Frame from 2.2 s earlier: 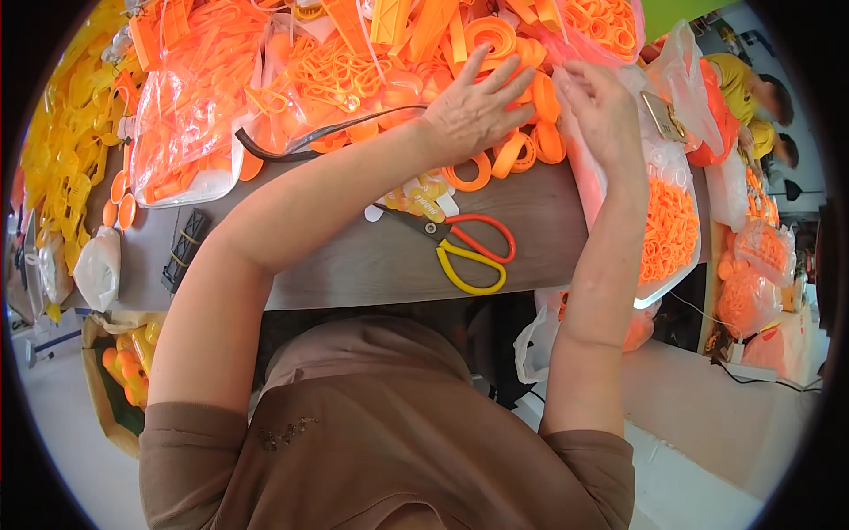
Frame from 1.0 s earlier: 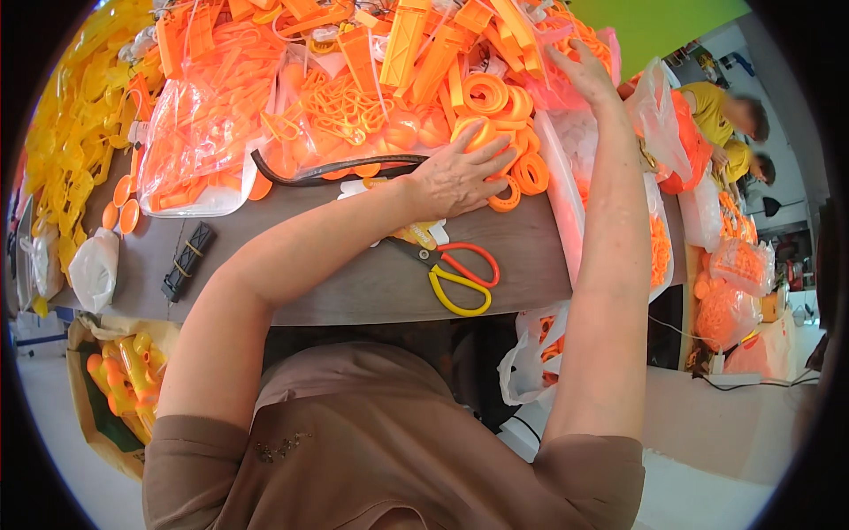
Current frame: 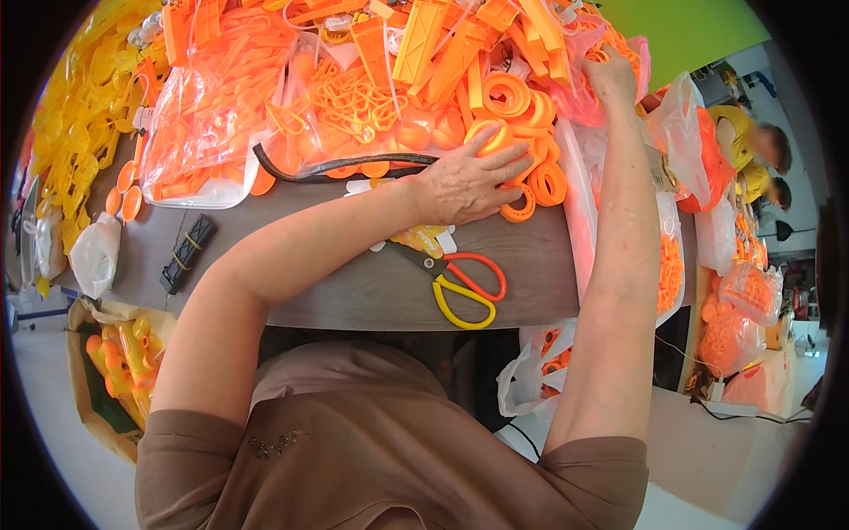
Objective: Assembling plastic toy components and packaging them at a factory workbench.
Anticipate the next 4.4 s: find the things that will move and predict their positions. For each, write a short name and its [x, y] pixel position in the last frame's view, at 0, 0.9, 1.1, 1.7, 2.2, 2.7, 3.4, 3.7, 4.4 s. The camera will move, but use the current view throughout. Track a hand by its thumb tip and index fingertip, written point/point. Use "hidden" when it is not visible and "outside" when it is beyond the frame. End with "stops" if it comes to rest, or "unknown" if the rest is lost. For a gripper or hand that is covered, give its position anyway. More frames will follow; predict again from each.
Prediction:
bunch of thin orange rings: [604, 52] [654, 66] [603, 125] [501, 221] [502, 237] [501, 228] stops
left hand: [498, 206]/[508, 192] [498, 206]/[512, 190] [492, 201]/[510, 185] [482, 196]/[512, 185] [478, 205]/[522, 192] [329, 252]/[334, 231] [216, 219]/[207, 202] [119, 212]/[112, 200] unknown
right hand: [573, 57]/[598, 47] [651, 53]/[657, 51] [609, 112]/[624, 98] [481, 242]/[494, 218] [532, 239]/[533, 218] [483, 301]/[478, 284] [485, 297]/[480, 283] [478, 281]/[476, 269] [341, 289]/[338, 285]

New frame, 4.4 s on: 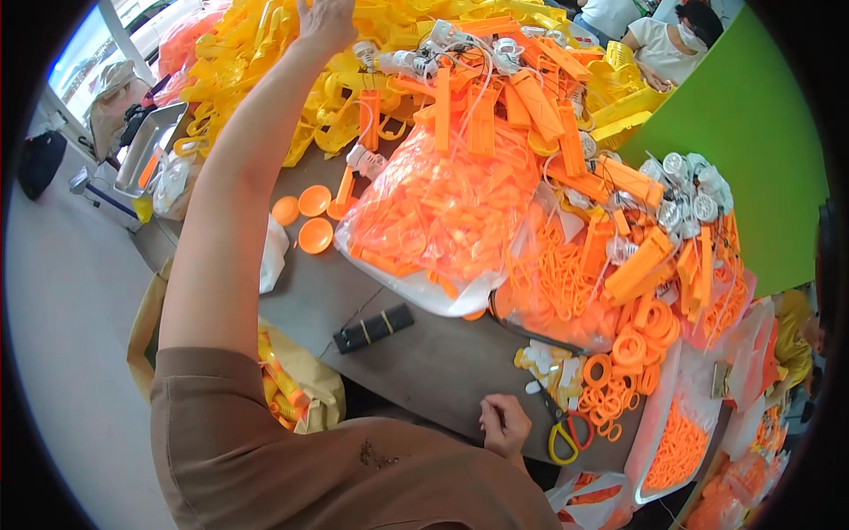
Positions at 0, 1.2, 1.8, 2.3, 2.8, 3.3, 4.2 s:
yellow toy gun shell half: hidden hidden [387, 44] [452, 300] [458, 385] [468, 366] [454, 385]
white motor unit with tube and orange battery box: hidden hidden hidden hidden hidden [431, 62] [547, 174]
left hand: [350, 26]/outside [324, 91]/[338, 89] [378, 57]/[362, 42] [460, 333]/[461, 282] [438, 405]/[455, 381] [447, 412]/[457, 376] [461, 149]/[447, 113]
right hand: [483, 405]/[483, 403] [486, 407]/[485, 408] [482, 412]/[485, 406] [486, 395]/[512, 350] [490, 369]/[495, 362] [451, 33]/[455, 16] outside/[570, 3]

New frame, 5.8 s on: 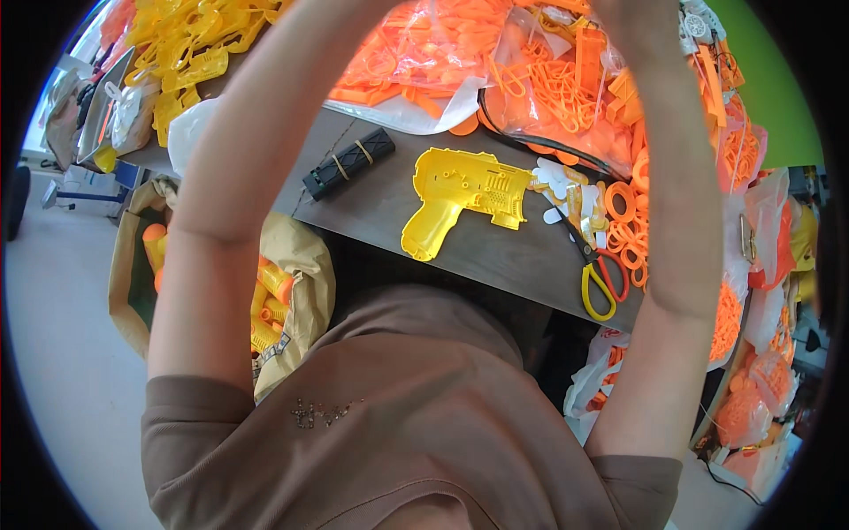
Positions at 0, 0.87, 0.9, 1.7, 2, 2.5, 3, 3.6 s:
white motor unit with tube and orange battery box: hidden [487, 189] [488, 184] [513, 155] [508, 154] [509, 161] [522, 168] [524, 173]
left hand: outside [473, 182]/[502, 161] [473, 181]/[502, 156] [508, 185]/[494, 171] [503, 183]/[494, 167] [505, 189]/[497, 169] [513, 193]/[501, 174] [503, 193]/[507, 156]

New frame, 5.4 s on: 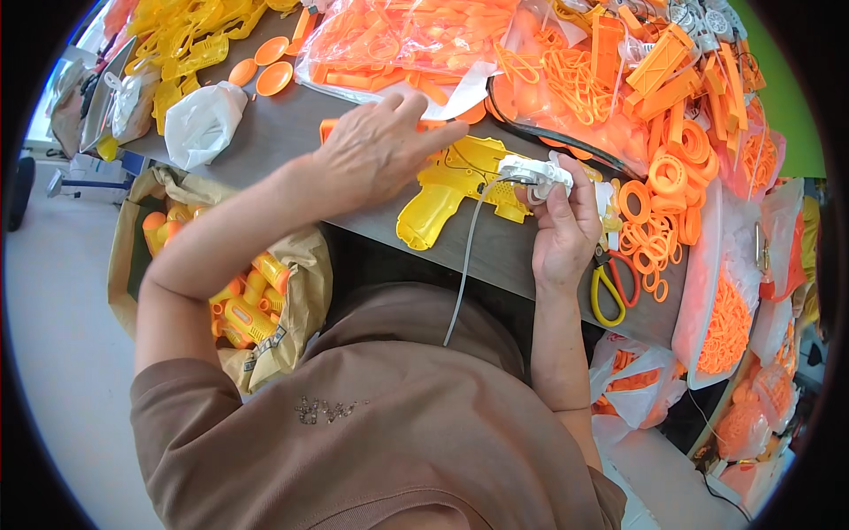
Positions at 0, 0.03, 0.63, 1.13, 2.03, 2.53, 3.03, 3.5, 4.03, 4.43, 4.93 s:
white motor unit with tube and orange battery box: [533, 174] [533, 175] [517, 179] [512, 176] [513, 179] [516, 181] [516, 179] [515, 178] [503, 167] [502, 159] [495, 158]
left hand: [426, 155]/[462, 131] [426, 166]/[461, 139] [453, 148]/[449, 117] [425, 174]/[447, 108] [440, 168]/[440, 138] [461, 167]/[452, 145] [455, 165]/[461, 141] [455, 173]/[464, 148] [477, 172]/[480, 140] [466, 168]/[460, 153] [464, 177]/[463, 176]
right hand: [560, 185]/[559, 158] [560, 184]/[560, 158] [534, 191]/[547, 166] [522, 189]/[538, 170] [523, 194]/[537, 174] [531, 196]/[540, 176] [528, 194]/[542, 177] [534, 190]/[539, 173] [528, 159]/[514, 150] [491, 165]/[486, 144] [494, 150]/[492, 133]

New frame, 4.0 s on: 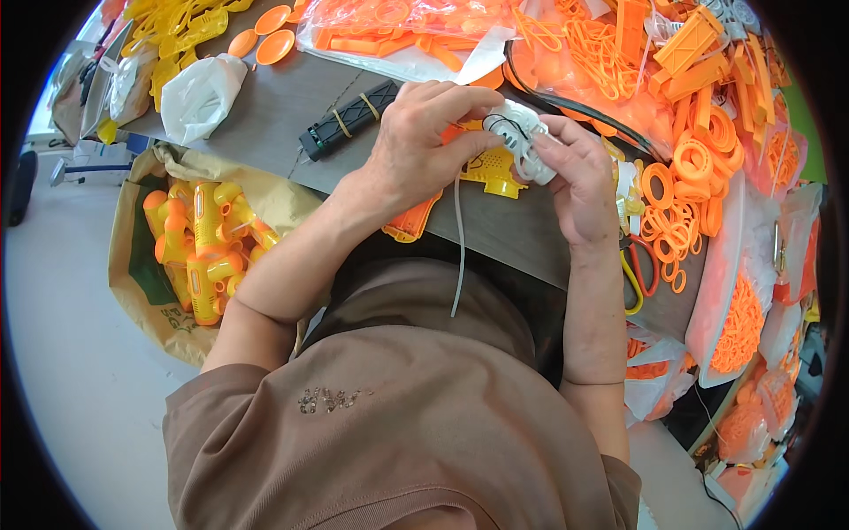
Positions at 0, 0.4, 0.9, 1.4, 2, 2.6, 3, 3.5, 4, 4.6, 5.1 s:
yellow toy gun shell half: [478, 164] [478, 164] [478, 164] [478, 164] [478, 164] [497, 149] [482, 136] [472, 139] [469, 146] [500, 148] [461, 128]
white motor unit with tube and orange battery box: [520, 136] [518, 128] [510, 127] [515, 125] [505, 147] [493, 106] [488, 92] [488, 91] [490, 100] [519, 128] [512, 116]
left hand: [491, 142]/[494, 107] [479, 137]/[473, 121] [477, 146]/[475, 145] [475, 136]/[502, 119] [460, 142]/[502, 107] [471, 132]/[495, 75] [462, 121]/[480, 62] [451, 125]/[467, 67] [451, 132]/[474, 81] [488, 132]/[525, 88] [442, 141]/[461, 97]
right hand: [548, 129]/[531, 120] [507, 134]/[501, 112] [510, 118]/[507, 101] [510, 121]/[508, 103] [510, 217]/[539, 124] [502, 169]/[530, 76] [507, 127]/[527, 53] [482, 151]/[544, 64] [465, 161]/[538, 76] [524, 174]/[560, 126] [420, 279]/[416, 254]

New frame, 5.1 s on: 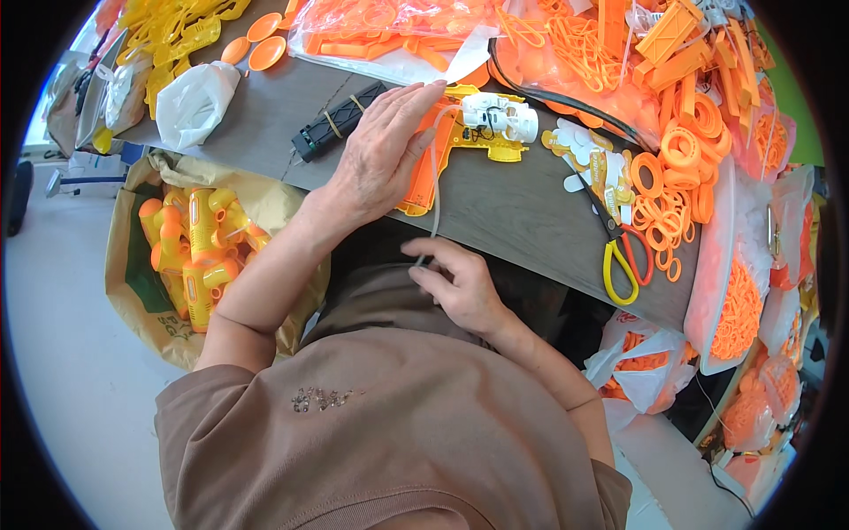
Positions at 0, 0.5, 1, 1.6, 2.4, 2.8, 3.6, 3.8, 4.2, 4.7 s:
red and yellow handled scissors: [618, 245] [618, 245] [612, 242] [533, 326] [501, 311] [590, 251] [601, 238] stops
left hand: [430, 139]/[447, 94] [426, 136]/[426, 98] [473, 275]/[482, 265] [470, 281]/[490, 261] [468, 300]/[482, 279] [188, 105]/[184, 99] [477, 235]/[498, 214] [498, 228]/[513, 207] [511, 227]/[515, 213] [507, 225]/[513, 211]
right hand: [413, 277]/[409, 252] [493, 342]/[488, 314] [632, 276]/[637, 244] [521, 373]/[531, 293] [485, 337]/[496, 298] [603, 270]/[601, 234] [493, 236]/[502, 230] [529, 222]/[529, 213] [580, 210]/[583, 193] [735, 187]/[736, 183]

